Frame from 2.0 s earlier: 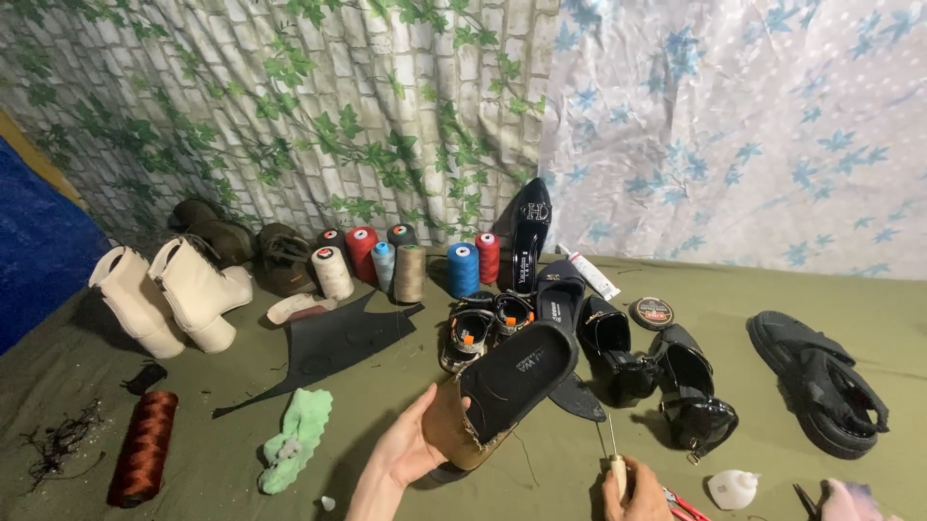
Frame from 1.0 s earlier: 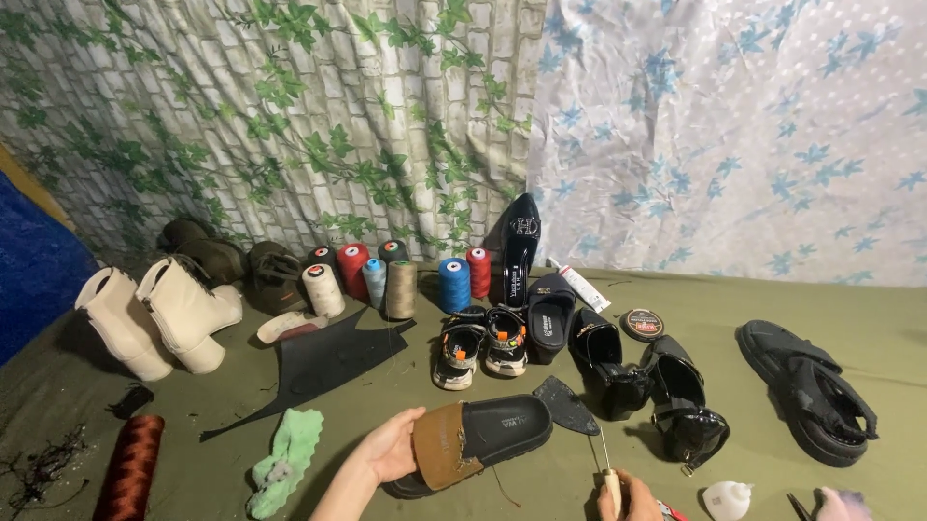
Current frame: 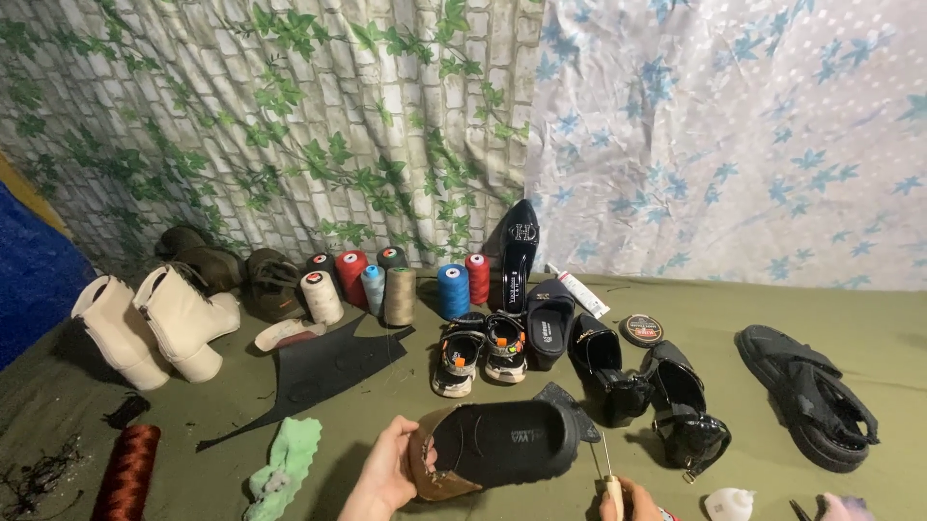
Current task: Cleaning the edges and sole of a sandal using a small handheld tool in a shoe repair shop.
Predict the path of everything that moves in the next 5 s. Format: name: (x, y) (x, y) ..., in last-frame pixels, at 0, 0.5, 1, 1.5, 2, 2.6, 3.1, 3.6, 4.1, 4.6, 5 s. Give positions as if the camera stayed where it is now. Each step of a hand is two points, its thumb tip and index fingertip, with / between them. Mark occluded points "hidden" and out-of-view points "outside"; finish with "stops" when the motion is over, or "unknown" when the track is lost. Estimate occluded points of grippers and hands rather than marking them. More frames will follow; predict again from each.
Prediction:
black slide sandal with tan strap: (492, 447) (496, 427) (509, 447) (517, 464) (513, 454) (517, 459) (491, 437) (492, 439) (521, 458) (534, 458) (521, 451)
wooden-handled awl: (613, 485) (595, 494) (597, 514) stops
left hand: (418, 422)/(420, 440) (416, 431)/(429, 423) (428, 454)/(437, 449) (436, 471)/(443, 475) (434, 470)/(446, 464) (436, 469)/(445, 463) (413, 461)/(427, 453) (417, 453)/(441, 436) (438, 447)/(459, 440) (453, 436)/(483, 429) (438, 430)/(464, 420)
right hand: (602, 486)/(620, 477) (612, 491)/(611, 481) (545, 484)/(539, 474) (514, 495)/(505, 476) (510, 470)/(500, 462) (494, 460)/(496, 458) (505, 465)/(504, 469) outside/(485, 520) unknown

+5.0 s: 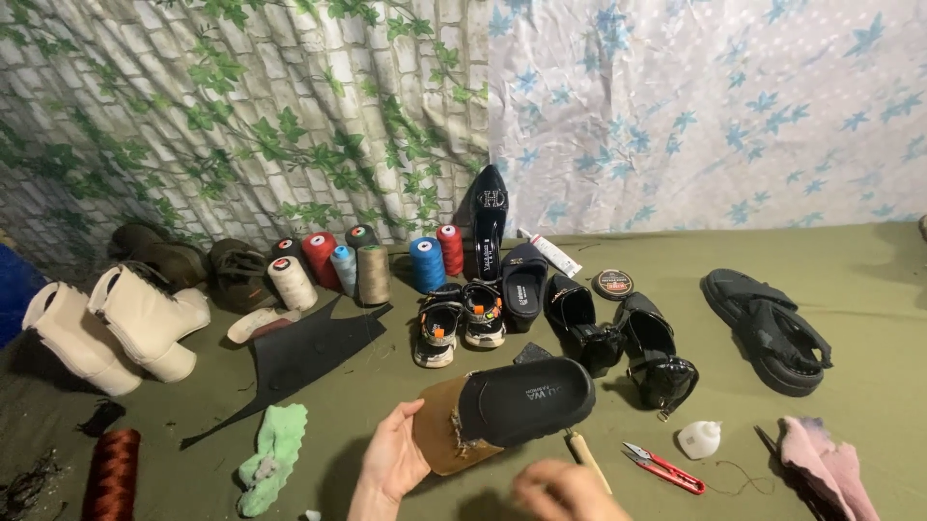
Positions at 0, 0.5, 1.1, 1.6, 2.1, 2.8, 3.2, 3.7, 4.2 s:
black slide sandal with tan strap: (503, 412) (507, 415) (501, 423) (488, 414) (487, 434) (472, 419) (466, 419) (453, 431) (452, 439)
wooden-handled awl: (582, 452) (580, 448) (646, 423) (552, 436) (508, 453) (529, 439) (516, 449) (496, 468) (490, 454)
left hand: (420, 402)/(445, 389) (419, 407)/(446, 396) (417, 409)/(429, 401) (409, 407)/(419, 400) (426, 406)/(437, 409) (434, 422)/(430, 405) (454, 462)/(442, 443) (432, 469)/(447, 453) (431, 461)/(423, 489)
right hand: (519, 487)/(515, 496) (580, 458)/(599, 459) (644, 439)/(638, 431) (561, 460)/(551, 448) (519, 471)/(511, 447) (549, 456)/(536, 438) (541, 464)/(527, 446) (522, 485)/(511, 467) (520, 476)/(509, 456)

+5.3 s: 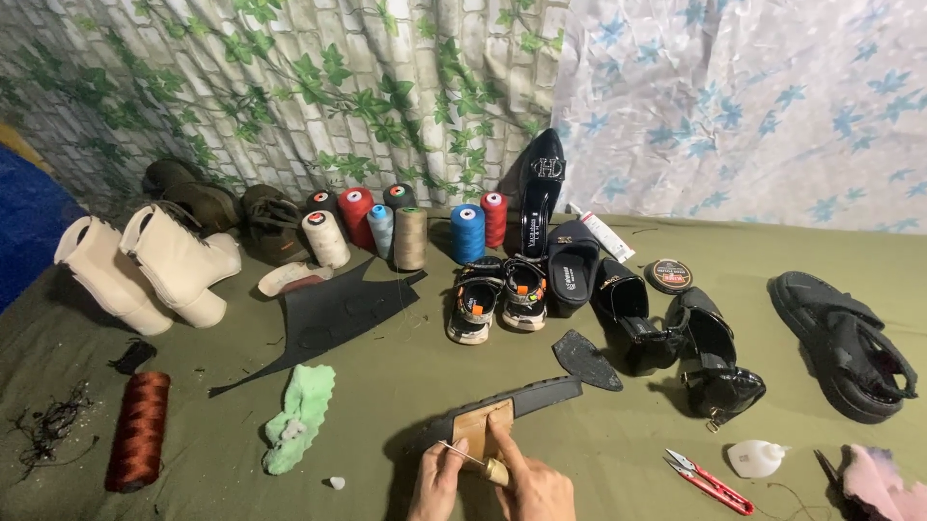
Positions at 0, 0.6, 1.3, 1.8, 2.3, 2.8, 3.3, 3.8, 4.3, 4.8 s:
black slide sandal with tan strap: (487, 418) (488, 416) (487, 415) (490, 416) (487, 419) (487, 416) (493, 399) (505, 396) (508, 409) (511, 422)
wooden-handled awl: (488, 466) (493, 463) (496, 454) (490, 456) (489, 446) (487, 453) (560, 435) (539, 445) hidden hidden
left hand: (462, 441)/(477, 440) (457, 442)/(461, 445) (458, 440)/(468, 447) (462, 438)/(481, 428) (460, 438)/(478, 427) (461, 436)/(481, 427) (430, 388)/(435, 398) (440, 389)/(464, 391) (447, 388)/(469, 397) (452, 392)/(476, 402)
right hand: (501, 483)/(496, 422) (505, 486)/(506, 413) (513, 483)/(502, 409) (519, 476)/(499, 411) (522, 469)/(497, 409) (501, 468)/(489, 405) (546, 448)/(552, 417) (546, 474)/(538, 434) (517, 447)/(518, 445) (519, 472)/(511, 428)

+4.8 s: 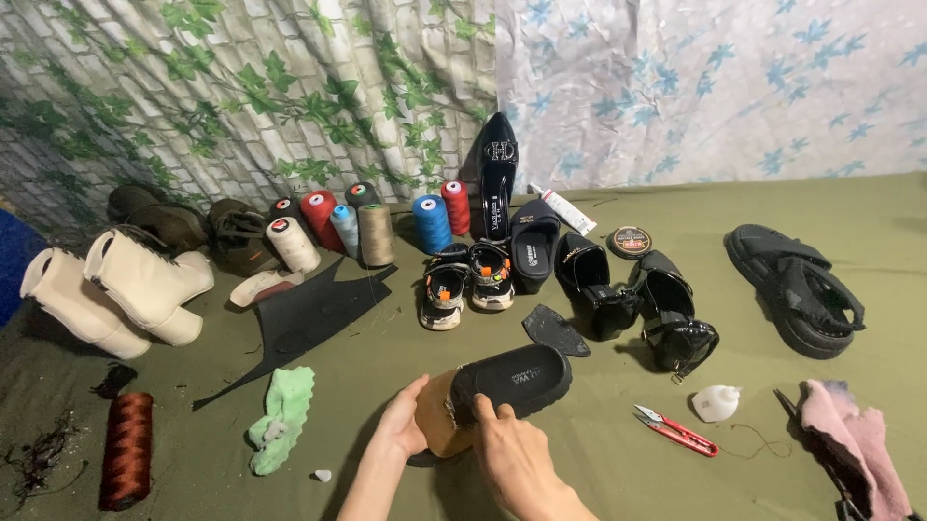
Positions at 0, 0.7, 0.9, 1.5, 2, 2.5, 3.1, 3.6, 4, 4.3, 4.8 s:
right hand: (495, 444)/(485, 404) (477, 442)/(476, 401) (484, 434)/(484, 399) (479, 431)/(478, 403) (482, 437)/(478, 401) (478, 439)/(476, 399) stops

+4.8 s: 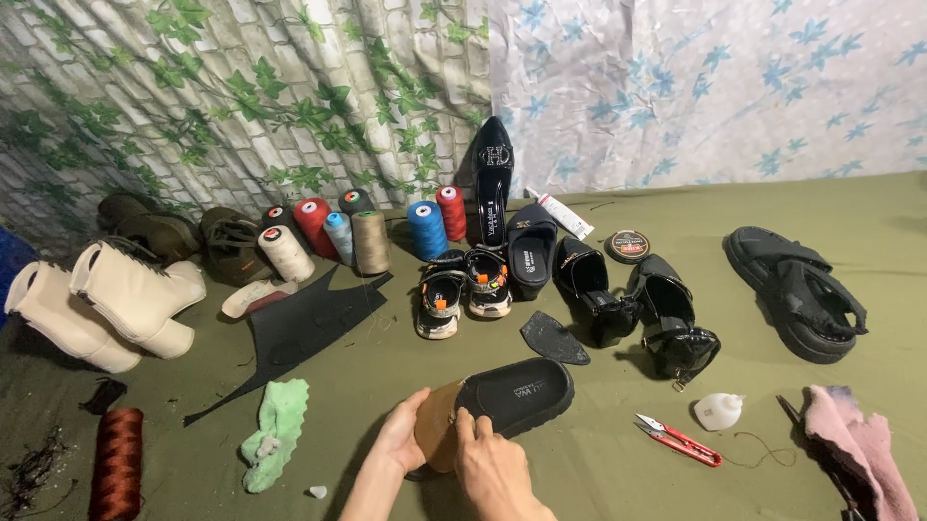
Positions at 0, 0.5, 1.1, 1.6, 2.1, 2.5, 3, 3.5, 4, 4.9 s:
black slide sandal with tan strap: (490, 412) (490, 414) (491, 415) (492, 416) (493, 414) (494, 413) (469, 386) (482, 416) (485, 418) (486, 428)
left hand: (429, 390)/(449, 401) (430, 390)/(449, 401) (431, 390)/(449, 402) (433, 391)/(452, 404) (434, 392)/(454, 406) (434, 391)/(454, 406) (416, 375)/(435, 384) (456, 436)/(480, 440) (443, 427)/(451, 431) (472, 422)/(470, 439)
right hand: (472, 449)/(467, 410) (472, 448)/(468, 409) (473, 451)/(474, 408) (476, 448)/(474, 415) (471, 440)/(470, 431) (466, 441)/(472, 420) (481, 440)/(474, 399) (496, 463)/(515, 426) (497, 457)/(496, 426) (485, 467)/(514, 435)

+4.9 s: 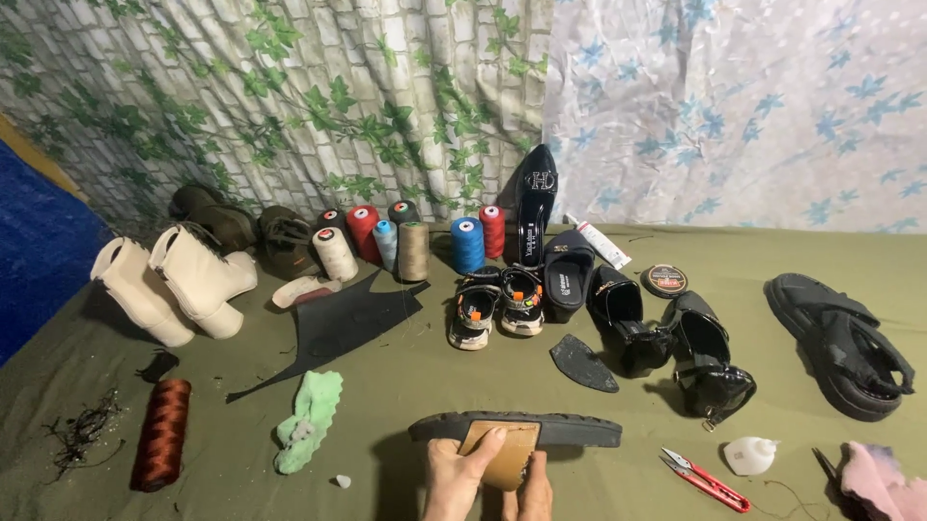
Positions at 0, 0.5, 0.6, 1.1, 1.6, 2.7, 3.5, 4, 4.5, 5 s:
black slide sandal with tan strap: (514, 439) (517, 441) (517, 439) (520, 444) (525, 446) (523, 446) (518, 420) (519, 387) stops
left hand: (501, 431)/(498, 448) (508, 428)/(506, 441) (510, 430)/(504, 449) (516, 432)/(510, 450) (525, 435)/(519, 455) (517, 436)/(503, 474) (508, 414)/(492, 452) (513, 387)/(491, 422) (510, 379)/(494, 415) (472, 361)/(484, 364)
right hand: (505, 481)/(537, 453) (508, 476)/(519, 463) (508, 476)/(520, 463) (524, 496)/(536, 457) (543, 436)/(548, 480) (545, 440)/(543, 471) (537, 411)/(543, 460) (539, 380)/(539, 414) (535, 386)/(544, 423) (540, 418)/(526, 410)

